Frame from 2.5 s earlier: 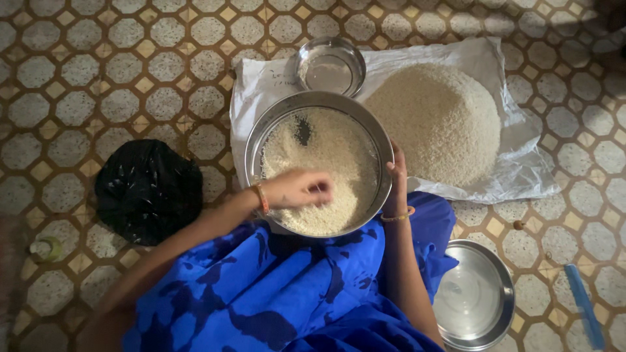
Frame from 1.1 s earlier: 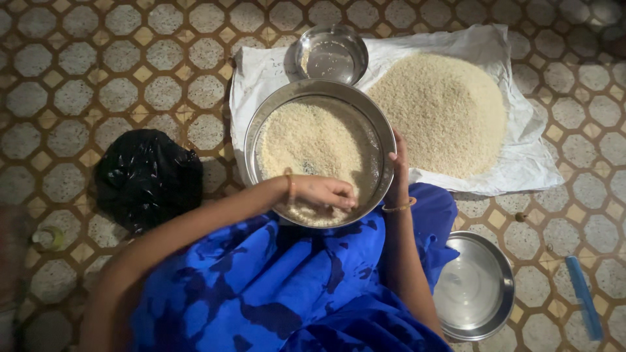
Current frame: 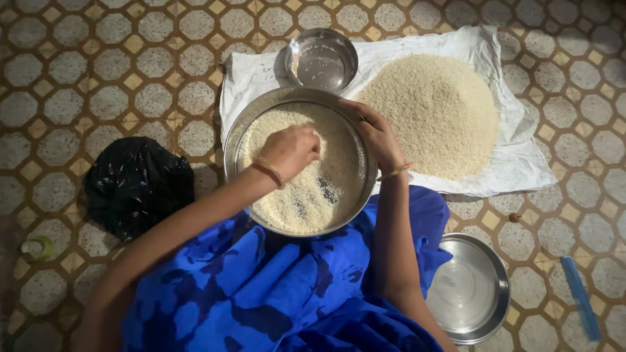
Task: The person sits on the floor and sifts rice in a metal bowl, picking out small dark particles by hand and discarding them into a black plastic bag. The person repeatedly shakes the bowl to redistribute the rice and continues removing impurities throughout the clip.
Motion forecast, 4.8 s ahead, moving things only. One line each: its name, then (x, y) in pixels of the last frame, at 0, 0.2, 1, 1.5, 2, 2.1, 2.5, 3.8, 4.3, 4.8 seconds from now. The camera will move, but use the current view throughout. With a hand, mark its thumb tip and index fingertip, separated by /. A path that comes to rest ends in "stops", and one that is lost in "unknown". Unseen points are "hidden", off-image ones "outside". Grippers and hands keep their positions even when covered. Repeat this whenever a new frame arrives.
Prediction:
left hand: (318, 157)/(312, 154) (320, 159)/(317, 157) (291, 151)/(293, 155) (288, 148)/(290, 154) (297, 158)/(293, 157) (301, 163)/(299, 161) (296, 161)/(292, 160) (264, 141)/(271, 133) (260, 144)/(265, 127) (234, 128)/(231, 114)

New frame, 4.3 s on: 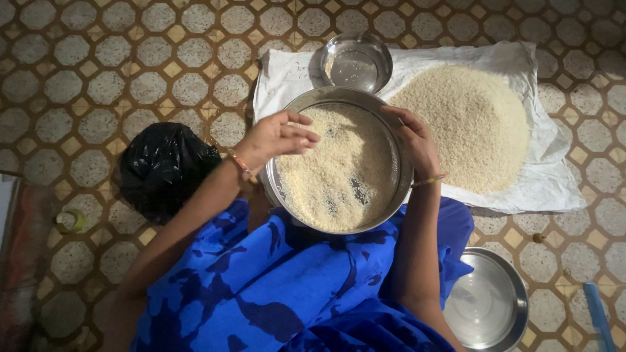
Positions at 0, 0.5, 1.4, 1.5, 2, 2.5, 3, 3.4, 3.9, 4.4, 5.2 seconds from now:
left hand: (304, 138)/(309, 123) (282, 121)/(280, 107) (341, 170)/(332, 131) (337, 172)/(331, 127) (365, 177)/(362, 133) (380, 193)/(373, 161) (314, 150)/(324, 155) (304, 123)/(314, 126) (346, 130)/(345, 133) (339, 113)/(334, 118) (336, 127)/(337, 125)

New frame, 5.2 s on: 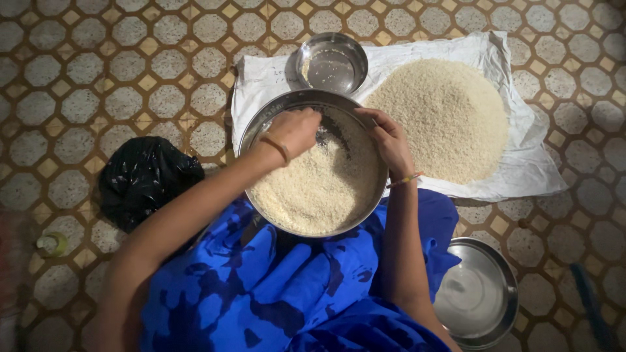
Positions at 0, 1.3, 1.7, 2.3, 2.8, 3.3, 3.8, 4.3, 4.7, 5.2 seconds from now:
left hand: (308, 129)/(309, 127) (293, 121)/(296, 120) (263, 100)/(262, 100) (307, 138)/(306, 138) (293, 120)/(291, 120) (285, 121)/(290, 122) (287, 124)/(288, 124) (285, 121)/(287, 122) (303, 128)/(298, 128) (309, 163)/(319, 158)

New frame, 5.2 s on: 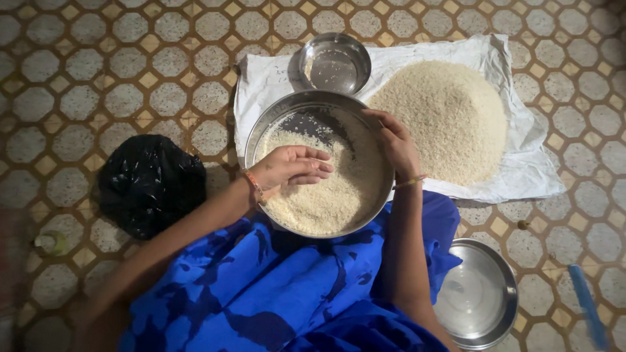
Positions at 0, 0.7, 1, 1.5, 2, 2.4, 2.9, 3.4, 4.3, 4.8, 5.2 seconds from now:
left hand: (316, 164)/(326, 159) (307, 153)/(311, 149) (236, 133)/(221, 119) (307, 162)/(306, 169) (288, 177)/(273, 183) (287, 144)/(281, 147) (301, 187)/(283, 196) (328, 200)/(334, 206) (329, 153)/(336, 142) (324, 199)/(328, 203) (300, 194)/(298, 193)

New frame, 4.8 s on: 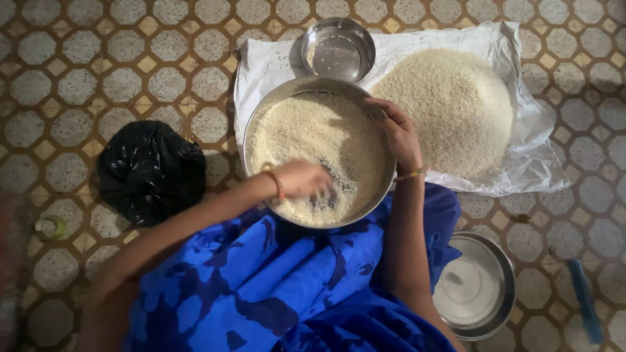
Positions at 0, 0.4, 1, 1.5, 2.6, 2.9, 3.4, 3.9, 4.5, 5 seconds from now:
left hand: (323, 188)/(328, 193) (300, 183)/(297, 182) (289, 179)/(286, 179) (285, 166)/(289, 168) (281, 182)/(279, 183) (289, 185)/(285, 177) (298, 175)/(293, 170) (318, 190)/(309, 187) (296, 164)/(292, 162) (225, 121)/(228, 120)

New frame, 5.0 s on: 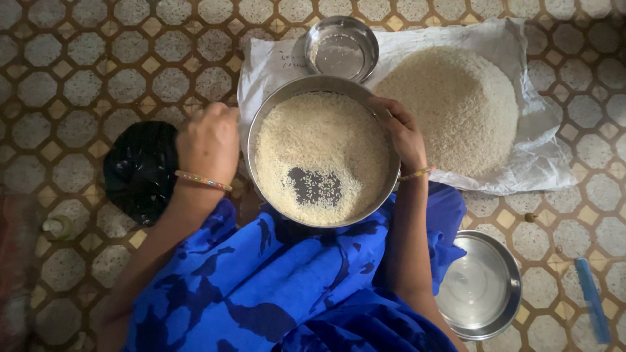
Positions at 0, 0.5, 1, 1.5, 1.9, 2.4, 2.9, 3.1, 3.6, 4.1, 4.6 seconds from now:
left hand: (230, 121)/(233, 120) (301, 142)/(290, 113) (307, 142)/(318, 147) (295, 152)/(298, 131) (323, 146)/(326, 110) (354, 141)/(344, 104) (323, 175)/(327, 173) (301, 139)/(310, 141) (321, 134)/(316, 133) (343, 137)/(337, 133) (341, 128)/(340, 127)
right hand: (381, 113)/(372, 101) (383, 117)/(373, 104) (384, 121)/(373, 104) (383, 115)/(374, 104) (384, 115)/(374, 103) (386, 116)/(375, 103) (390, 124)/(378, 107) stops

